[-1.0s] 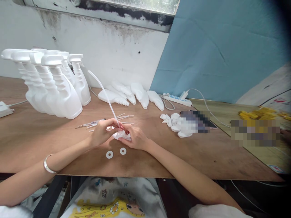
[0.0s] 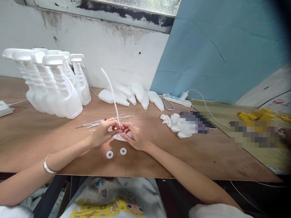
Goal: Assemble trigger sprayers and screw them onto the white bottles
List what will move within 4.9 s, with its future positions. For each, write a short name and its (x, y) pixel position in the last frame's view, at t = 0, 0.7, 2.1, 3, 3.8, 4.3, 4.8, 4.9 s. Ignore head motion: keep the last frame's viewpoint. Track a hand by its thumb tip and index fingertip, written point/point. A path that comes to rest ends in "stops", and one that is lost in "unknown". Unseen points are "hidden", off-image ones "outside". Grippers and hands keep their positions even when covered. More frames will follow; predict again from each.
long white dip tube: (113, 96) (126, 103) (113, 106) (116, 100) (119, 104) (123, 104) stops
white plastic bottle: (137, 91) (137, 91) (137, 91) (137, 91) (137, 91) (135, 89) (139, 82) (141, 80)
left hand: (122, 130)/(121, 132) (122, 131)/(123, 135) (123, 130)/(122, 132) (123, 130)/(120, 132) (122, 137)/(121, 134) stops
right hand: (122, 135)/(121, 129) (118, 142)/(120, 127) (118, 141)/(121, 126) (118, 140)/(120, 125) (140, 95)/(140, 96) (137, 92)/(138, 93) unknown

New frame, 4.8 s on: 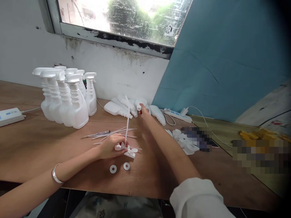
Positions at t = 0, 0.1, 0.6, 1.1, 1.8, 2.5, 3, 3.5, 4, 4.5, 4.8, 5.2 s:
white trigger sprayer head: (127, 151) (127, 150) (126, 151) (126, 151) (128, 149) (127, 148) (115, 146) (118, 147) (119, 144) (118, 142) (119, 147) (119, 148)
long white dip tube: (128, 119) (129, 119) (129, 121) (132, 120) (126, 137) hidden hidden hidden hidden hidden hidden hidden
white plastic bottle: (144, 99) (145, 97) hidden hidden (144, 98) (168, 125) (170, 143) (160, 136) (159, 135) stops
left hand: (127, 150)/(127, 147) (127, 150)/(127, 147) (126, 149)/(125, 147) (126, 150)/(125, 147) (127, 149)/(129, 145) (129, 148)/(127, 143) (125, 133)/(124, 140) (124, 135)/(126, 138) (127, 140)/(126, 136) (129, 146)/(127, 138) (125, 138)/(129, 141) (126, 138)/(130, 142)

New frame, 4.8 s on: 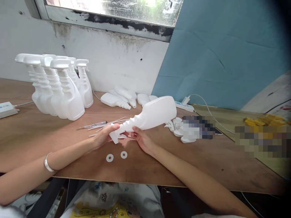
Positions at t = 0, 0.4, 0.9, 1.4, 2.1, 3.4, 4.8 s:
white trigger sprayer head: (114, 134) (114, 136) (115, 135) (115, 137) (116, 137) (119, 146) (122, 150)
white plastic bottle: (152, 113) (152, 113) (152, 113) (152, 113) (152, 112) (136, 96) (121, 109)
left hand: (120, 125)/(125, 129) (121, 125)/(126, 130) (124, 131)/(122, 130) (122, 127)/(126, 131) (125, 128)/(123, 138) (116, 133)/(128, 132) (123, 140)/(130, 142)
right hand: (133, 127)/(134, 129) (133, 128)/(134, 128) (133, 127)/(134, 126) (133, 127)/(133, 125) (133, 125)/(137, 132) (128, 140)/(140, 117) (122, 143)/(115, 139)

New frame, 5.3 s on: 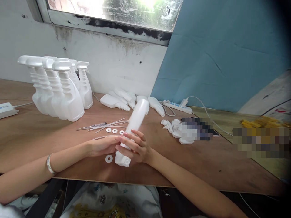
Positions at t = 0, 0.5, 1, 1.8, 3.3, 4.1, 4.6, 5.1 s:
white trigger sprayer head: (122, 159) (169, 106) (160, 85) hidden (145, 62) (75, 70) stops
white plastic bottle: (137, 118) (146, 114) (145, 117) hidden (122, 100) (81, 104) stops
right hand: (120, 147)/(118, 149) (147, 111)/(159, 91) (152, 92)/(152, 86) unknown

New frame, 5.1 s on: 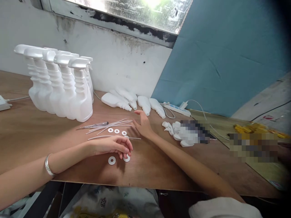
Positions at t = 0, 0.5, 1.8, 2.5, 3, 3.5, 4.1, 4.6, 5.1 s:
white trigger sprayer head: (167, 127) hidden (140, 131) (137, 137) (137, 140) (138, 143) stops
white ring gasket: (110, 130) hidden (123, 136) (129, 134) (128, 138) (128, 140) (128, 142) stops
left hand: (130, 152)/(133, 151) (128, 137)/(126, 136) (123, 137)/(125, 135) (129, 135)/(126, 134) (128, 135)/(124, 136) (129, 144)/(128, 138) (128, 144)/(127, 144) (128, 143)/(126, 144) (127, 147)/(126, 144)
right hand: (135, 118)/(135, 113) (160, 125)/(159, 121) (137, 134)/(136, 127) (131, 139)/(129, 132) (129, 140)/(127, 134) (129, 146)/(132, 140) (128, 146)/(128, 144) (128, 145)/(129, 144) (128, 148)/(130, 141)

